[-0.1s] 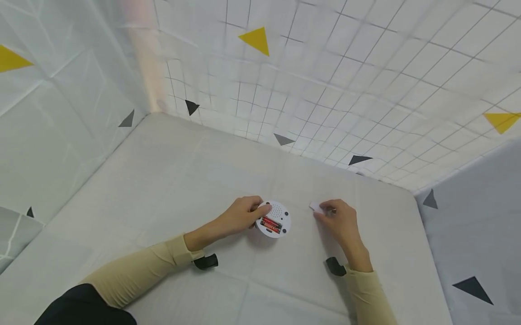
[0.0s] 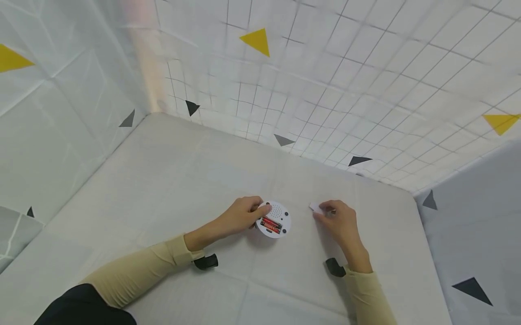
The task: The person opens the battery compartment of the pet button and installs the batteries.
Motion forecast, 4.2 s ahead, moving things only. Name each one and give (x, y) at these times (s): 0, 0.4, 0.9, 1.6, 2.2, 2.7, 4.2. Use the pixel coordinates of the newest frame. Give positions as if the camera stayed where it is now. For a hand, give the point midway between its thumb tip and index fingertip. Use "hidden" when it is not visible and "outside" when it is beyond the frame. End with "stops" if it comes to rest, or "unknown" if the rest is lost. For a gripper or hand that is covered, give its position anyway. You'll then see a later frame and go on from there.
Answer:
small white battery cover: (317, 209) (313, 209) (307, 208) (297, 211) (286, 221) (278, 226) (272, 227)
right hand: (324, 211) (320, 210) (313, 210) (303, 215) (293, 225) (285, 230) (277, 232)

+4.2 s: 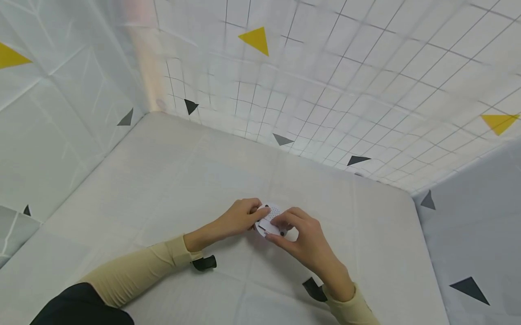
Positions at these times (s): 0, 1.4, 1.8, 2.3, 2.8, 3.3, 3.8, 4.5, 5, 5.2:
round pink and white pet button: (272, 221) (271, 221) (271, 222) (272, 221) (273, 220) (274, 224) (271, 218) (270, 215) (272, 211) (271, 208)
right hand: (276, 232) (282, 235) (281, 234) (279, 231) (276, 218) (277, 218) (278, 216) (287, 215) (285, 211) (284, 208)

